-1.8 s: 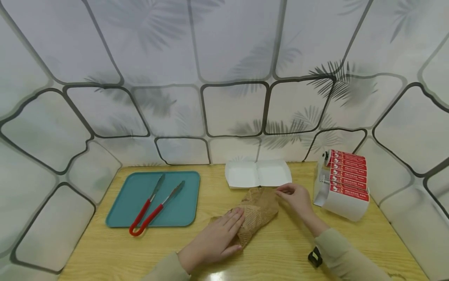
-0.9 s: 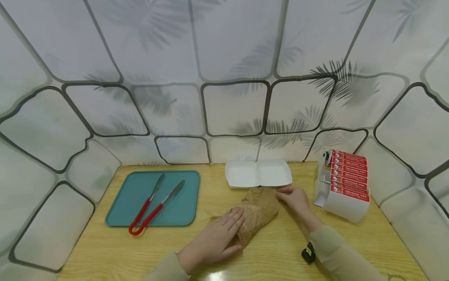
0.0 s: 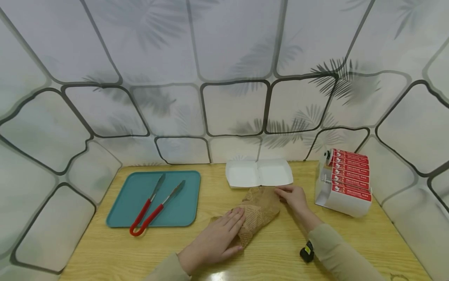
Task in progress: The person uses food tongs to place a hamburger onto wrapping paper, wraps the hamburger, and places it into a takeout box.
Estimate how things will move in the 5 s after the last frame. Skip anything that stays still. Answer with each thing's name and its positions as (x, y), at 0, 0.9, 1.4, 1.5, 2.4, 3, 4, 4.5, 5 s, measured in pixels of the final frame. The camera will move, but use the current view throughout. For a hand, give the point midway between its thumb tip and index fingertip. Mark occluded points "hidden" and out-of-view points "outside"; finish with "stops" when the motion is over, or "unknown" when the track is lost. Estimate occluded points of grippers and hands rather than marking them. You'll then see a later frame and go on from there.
hamburger in brown wrapping paper: (251, 213) (251, 214) (251, 213) (251, 213) (249, 220) (246, 225) (241, 225) stops
right hand: (274, 189) (271, 187) (272, 184) (271, 184) (254, 195) (244, 208) (237, 222) (238, 223) (238, 226)

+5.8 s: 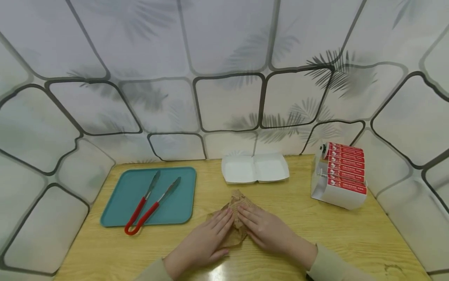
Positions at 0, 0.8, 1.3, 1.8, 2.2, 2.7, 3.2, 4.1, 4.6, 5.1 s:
left hand: (232, 233) (213, 241) (212, 236) (221, 224) (227, 212) (236, 202) (242, 202) (241, 205) (238, 205) (235, 200)

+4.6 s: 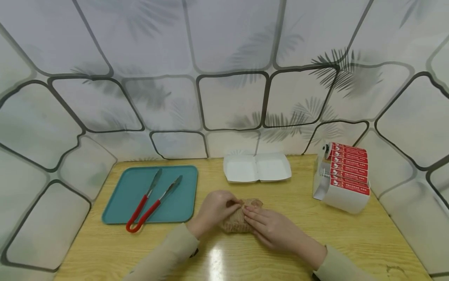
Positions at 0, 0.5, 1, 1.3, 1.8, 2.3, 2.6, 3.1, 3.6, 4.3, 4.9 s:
hamburger in brown wrapping paper: (239, 217) (239, 216) (242, 215) (244, 215) (246, 216) stops
left hand: (240, 204) (236, 199) (240, 222) (244, 227) (245, 229) unknown
right hand: (247, 223) (249, 225) (249, 225) (250, 224) (255, 219) (283, 199) (303, 192) (330, 181) (333, 181) stops

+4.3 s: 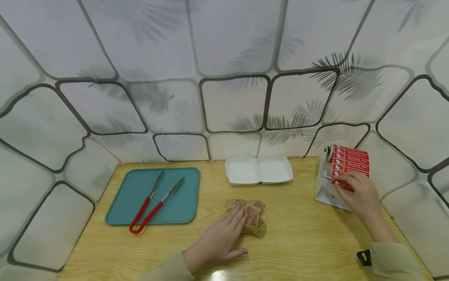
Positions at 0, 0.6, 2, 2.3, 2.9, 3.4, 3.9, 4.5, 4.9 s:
red sticker label: (347, 187) (347, 187) (345, 181) (326, 180) (297, 181) (275, 193) (256, 196) (246, 201) (241, 200)
right hand: (334, 183) (337, 183) (333, 178) (314, 178) (285, 179) (266, 186) (245, 190) (233, 196) (233, 197)

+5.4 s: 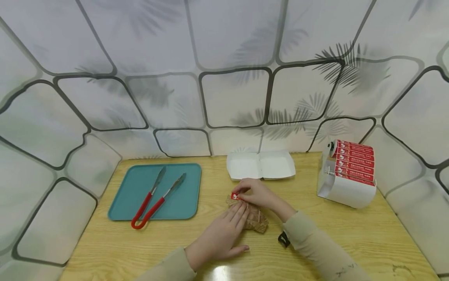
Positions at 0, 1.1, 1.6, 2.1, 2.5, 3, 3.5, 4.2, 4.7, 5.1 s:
hamburger in brown wrapping paper: (251, 214) (250, 214) (248, 213) (239, 212) (235, 211) (237, 211) hidden hidden (239, 212) (239, 212)
red sticker label: (240, 197) (243, 197) (238, 197) (231, 196) (233, 195) (235, 196) (239, 196) stops
left hand: (249, 227) (249, 227) (248, 226) (239, 215) (233, 208) (232, 209) unknown
right hand: (235, 195) (247, 198) (245, 202) (240, 202) (237, 202) (242, 203) (255, 201) (241, 181) (231, 170) (227, 168)

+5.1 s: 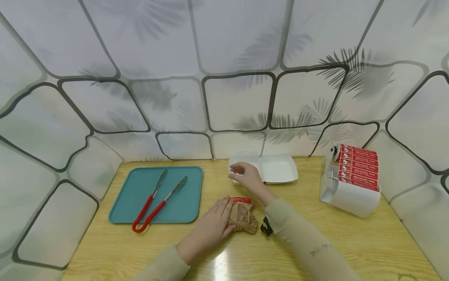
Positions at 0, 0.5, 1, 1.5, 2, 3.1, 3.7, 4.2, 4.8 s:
white clamshell takeout box: (263, 169) (264, 169) (263, 169) (265, 170) (268, 172) (281, 186) (282, 186) (282, 191) (284, 193)
right hand: (229, 171) (229, 173) (229, 176) (233, 177) (246, 184) (283, 215) (296, 220) (301, 227) (294, 225)

